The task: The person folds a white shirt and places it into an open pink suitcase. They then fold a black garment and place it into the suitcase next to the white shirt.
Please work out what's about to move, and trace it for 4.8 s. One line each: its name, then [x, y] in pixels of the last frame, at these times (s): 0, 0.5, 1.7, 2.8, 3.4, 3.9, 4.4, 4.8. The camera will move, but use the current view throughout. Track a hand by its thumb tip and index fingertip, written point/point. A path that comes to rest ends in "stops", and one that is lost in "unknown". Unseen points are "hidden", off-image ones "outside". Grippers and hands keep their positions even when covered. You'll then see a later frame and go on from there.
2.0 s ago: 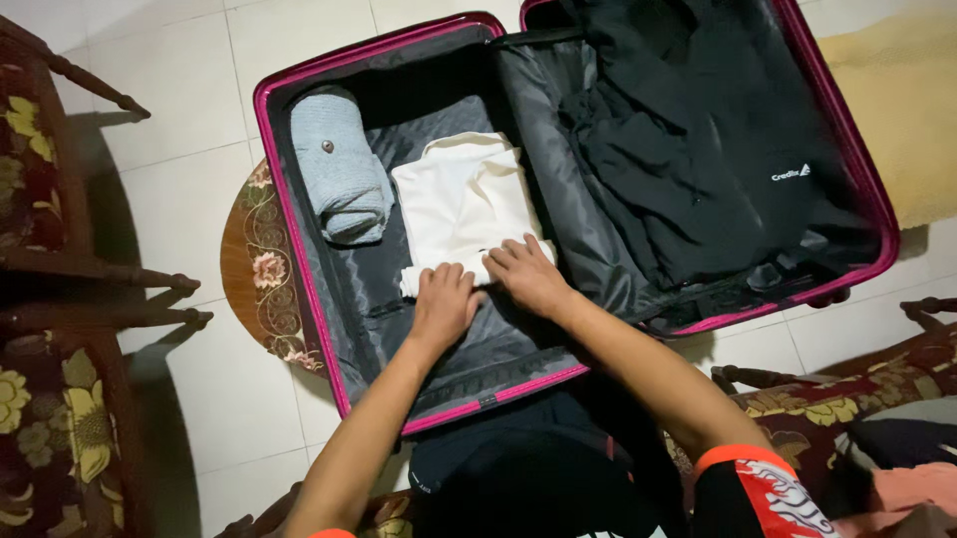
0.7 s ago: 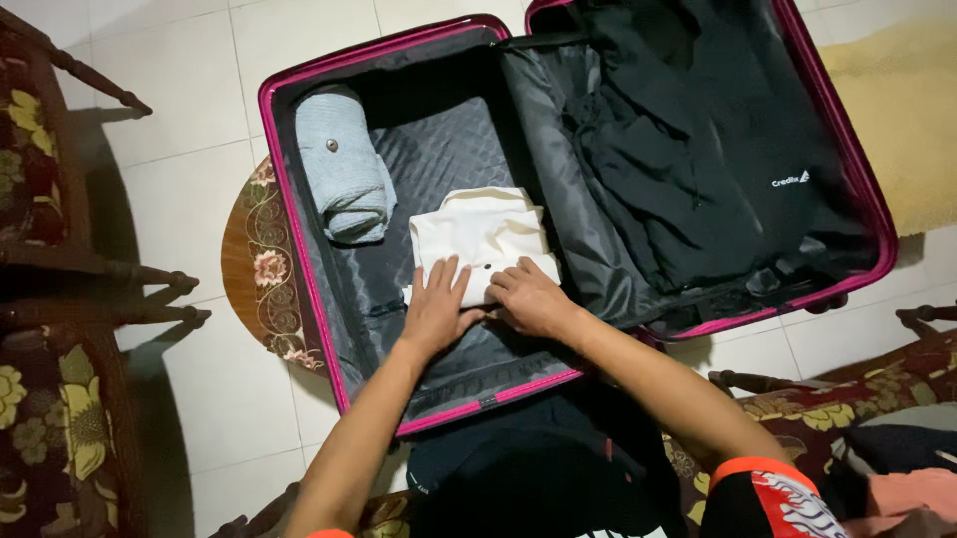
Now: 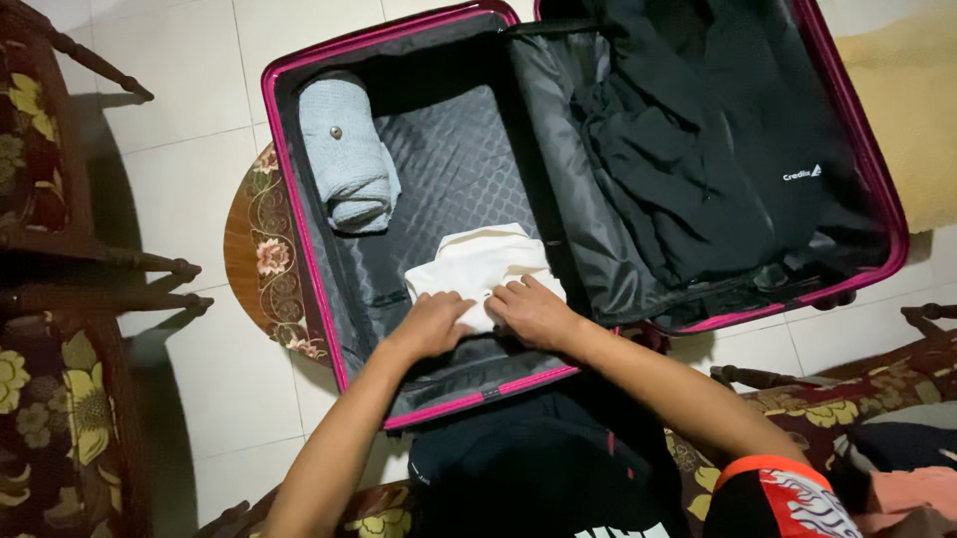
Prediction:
white shirt: [483, 276] [475, 262] [464, 250] [439, 282] [463, 288] [453, 172] [416, 148] [409, 149]
left hand: [468, 328]/[472, 303] [476, 311]/[481, 278] [416, 279]/[439, 283] [426, 248]/[424, 239] [443, 243]/[462, 241] [383, 181]/[358, 151] [393, 180]/[360, 151] [401, 186]/[360, 152]
right hand: [504, 326]/[494, 305] [499, 276]/[493, 255] [480, 261]/[481, 234] [480, 266]/[482, 238] [463, 272]/[467, 243] [453, 157]/[463, 142] [404, 136]/[419, 117] [398, 145]/[405, 116]

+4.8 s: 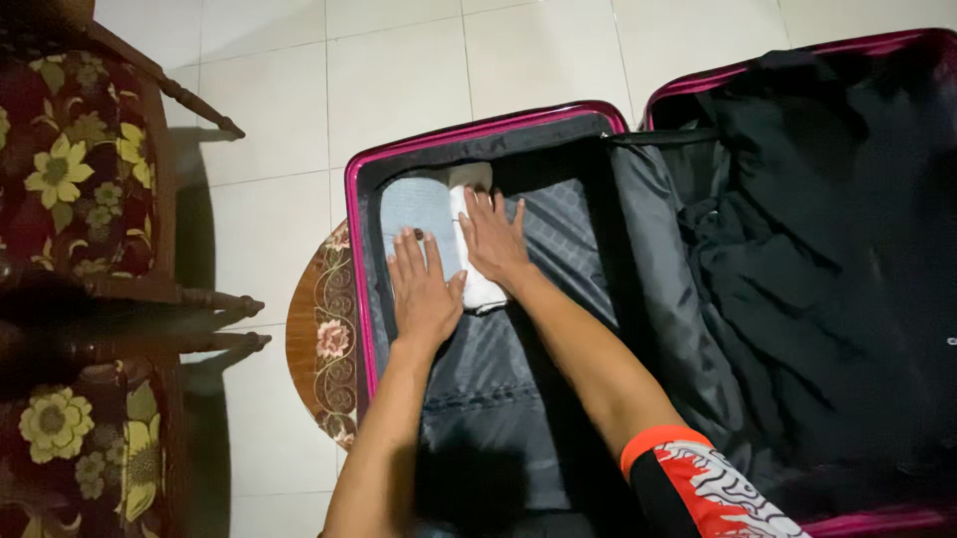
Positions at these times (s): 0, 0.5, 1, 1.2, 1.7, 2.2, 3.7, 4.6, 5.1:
white shirt: [476, 239] [474, 242] [486, 278] stops
long black garment: hidden hidden hidden hidden outside outside [478, 531] [540, 397] [523, 367]
left hand: [463, 276]/[423, 236] [455, 270]/[421, 232] [471, 285]/[417, 234] [509, 342]/[476, 287] [555, 428]/[528, 381] [555, 430]/[531, 374] [511, 393]/[539, 375] [500, 394]/[479, 375] [536, 400]/[535, 364]
right hand: [463, 225]/[472, 192] [478, 264]/[477, 228] [529, 375]/[535, 326] [710, 464]/[706, 432] outside outside outside [629, 339]/[613, 332] [606, 338]/[601, 324]

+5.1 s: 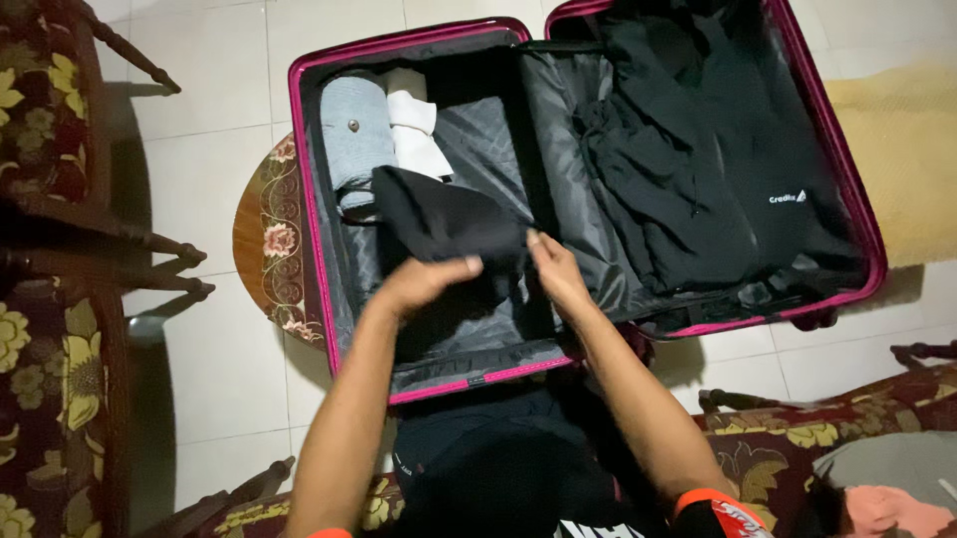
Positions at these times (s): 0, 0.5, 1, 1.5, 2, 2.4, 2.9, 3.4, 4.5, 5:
long black garment: [453, 227] [478, 264] [461, 188] [488, 218] [478, 234] [479, 229] [475, 234] [478, 230] [436, 4] [476, 254]
left hand: [468, 266]/[470, 251] [476, 315]/[469, 313] [407, 142]/[447, 130] [492, 289]/[495, 278] [457, 236]/[462, 236] [446, 228]/[452, 216] [441, 234]/[446, 215] [383, 261]/[378, 242] outside [342, 317]/[362, 301]
right hand: [531, 233]/[530, 232] [497, 262]/[497, 266] [493, 286]/[486, 267] [561, 220]/[529, 225] [523, 278]/[530, 237] [498, 268]/[498, 266] [504, 253]/[511, 237] [592, 213]/[591, 191] [618, 14]/outside [627, 280]/[600, 256]

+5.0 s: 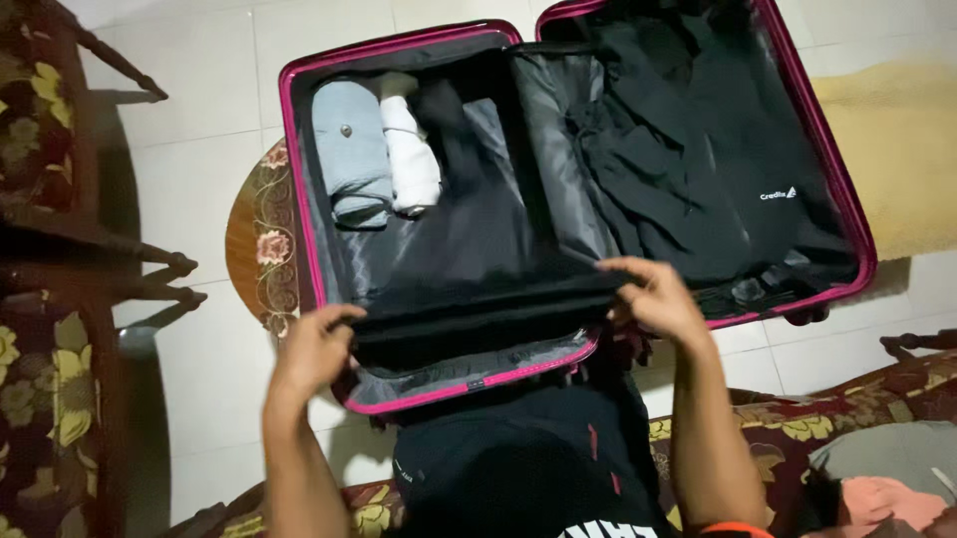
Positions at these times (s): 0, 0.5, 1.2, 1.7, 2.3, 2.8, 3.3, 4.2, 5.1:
long black garment: [476, 262] [482, 227] [463, 245] [529, 165] [472, 155] [489, 243] [486, 225] [435, 221] [505, 224]
left hand: [340, 325]/[360, 308] [455, 272]/[457, 229] [490, 270]/[485, 208] [498, 301]/[479, 300] [425, 191]/[457, 207] [483, 275]/[471, 305] [459, 312]/[431, 279] [357, 204]/[383, 178] [268, 221]/[276, 196]
right hand: [626, 288]/[599, 263] [521, 281]/[515, 224] [494, 232]/[433, 166] unknown

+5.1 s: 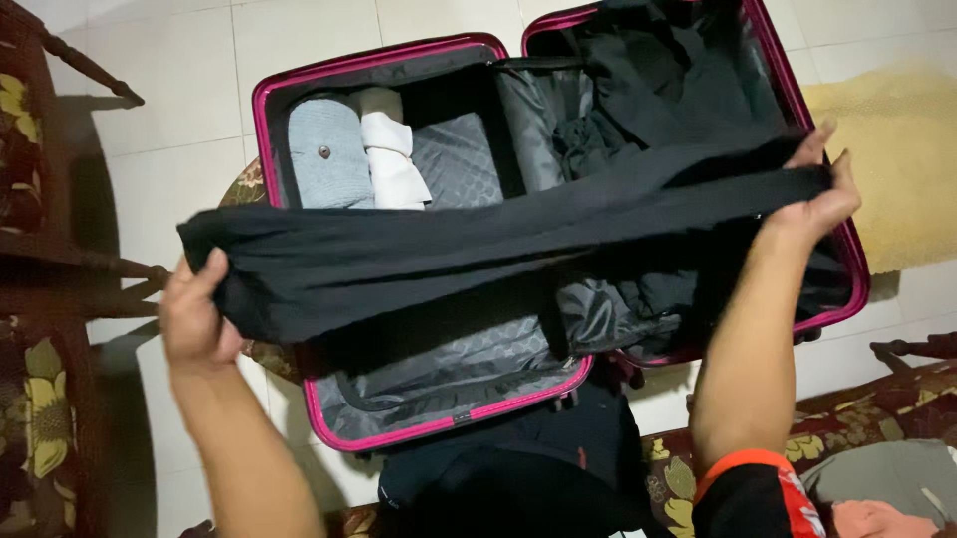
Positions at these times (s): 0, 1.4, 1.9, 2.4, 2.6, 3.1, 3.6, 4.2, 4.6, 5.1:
long black garment: [486, 239] [463, 327] [477, 286] [482, 301] [473, 310] [471, 285] [466, 301] [459, 290] [458, 282] [477, 308]
left hand: [228, 249]/[236, 220] [300, 60]/[314, 22] [433, 222]/[410, 217] [465, 235]/[456, 238] [467, 212]/[457, 212] [433, 191]/[423, 208] [439, 286]/[467, 295] [408, 271]/[439, 263] [484, 396]/[494, 376] [539, 435]/[565, 447]
right hand: [848, 153]/[824, 131] [484, 389]/[482, 372] [471, 316]/[488, 296] [467, 344]/[478, 326] [471, 352]/[483, 337] [475, 321]/[485, 284] [462, 320]/[470, 284] [482, 327]/[479, 316] [488, 328]/[467, 318] [530, 372]/[534, 344]

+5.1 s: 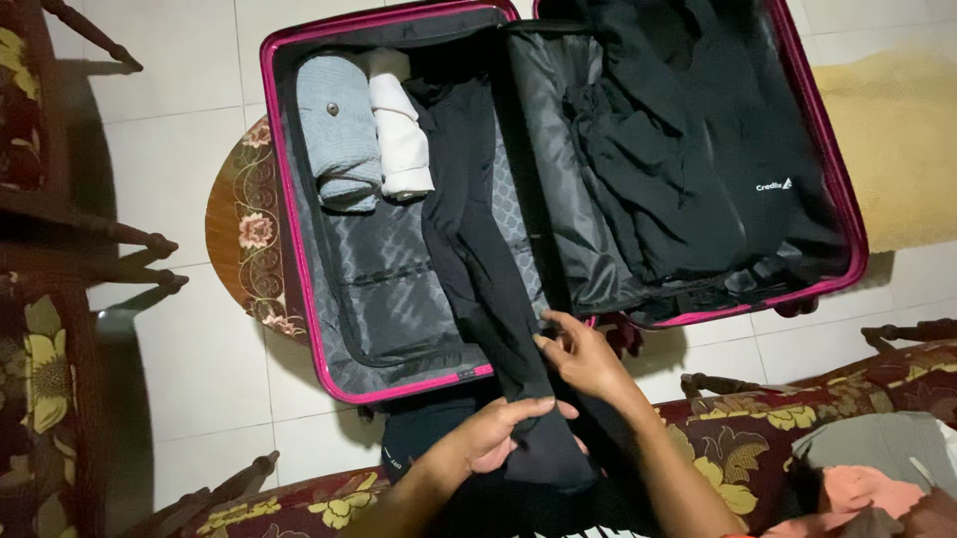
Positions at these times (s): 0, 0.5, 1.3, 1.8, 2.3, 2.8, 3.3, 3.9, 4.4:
long black garment: [486, 276] [476, 283] [495, 276] [500, 270] [500, 262] [483, 236] [473, 249] [477, 266] [465, 204]
left hand: [546, 398]/[571, 412] [542, 396]/[562, 412] [546, 408]/[567, 412] [553, 413]/[574, 413] [559, 429]/[523, 435] [469, 254]/[461, 267] [436, 264]/[417, 260] [477, 186]/[475, 210] [366, 152]/[352, 151]
right hand: [537, 342]/[541, 316] [455, 243]/[468, 263] [503, 245]/[522, 227] [510, 258]/[529, 241] [515, 280]/[530, 259] [491, 224]/[500, 222] [487, 207]/[484, 207] [485, 157]/[502, 155] [537, 99]/[541, 82]

